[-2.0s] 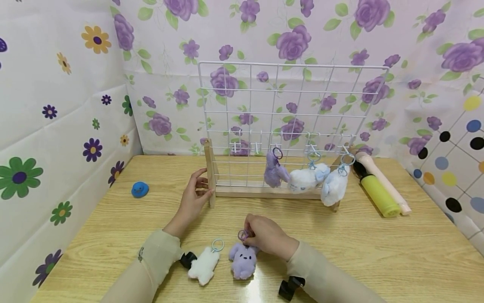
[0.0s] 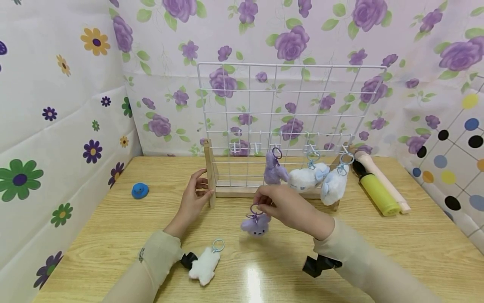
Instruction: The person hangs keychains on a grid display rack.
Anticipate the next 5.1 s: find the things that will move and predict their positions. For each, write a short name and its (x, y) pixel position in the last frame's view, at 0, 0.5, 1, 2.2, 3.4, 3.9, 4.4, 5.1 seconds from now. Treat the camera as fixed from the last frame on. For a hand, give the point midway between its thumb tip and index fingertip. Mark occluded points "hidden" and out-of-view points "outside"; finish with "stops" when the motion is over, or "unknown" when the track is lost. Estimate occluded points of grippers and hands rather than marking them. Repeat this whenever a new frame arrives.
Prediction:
purple plush keychain: (256, 225) (255, 201) (257, 182) (258, 175) stops
right hand: (253, 205) (254, 181) (257, 160) (255, 152) (257, 151) (248, 171) (238, 194) (227, 221)

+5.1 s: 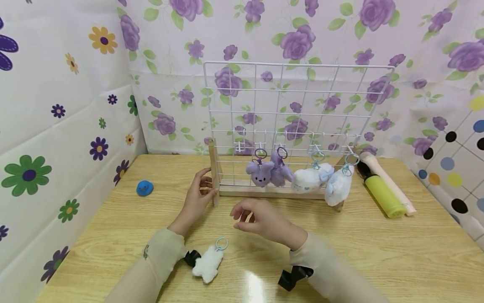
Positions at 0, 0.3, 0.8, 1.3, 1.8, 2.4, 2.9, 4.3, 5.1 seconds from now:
white plush keychain: (209, 263) (209, 263) (209, 262) (208, 262) (208, 262) (209, 263) (210, 262) (238, 220) (236, 189)
right hand: (231, 220) (227, 229) (222, 237) (220, 240) (221, 242) (222, 241) (225, 236) (233, 198) (237, 165)

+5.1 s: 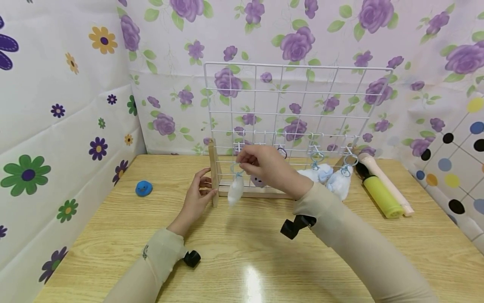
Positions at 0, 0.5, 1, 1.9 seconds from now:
white plush keychain: (236, 189) (238, 175) stops
right hand: (237, 165) (238, 152) (239, 150) (240, 147)

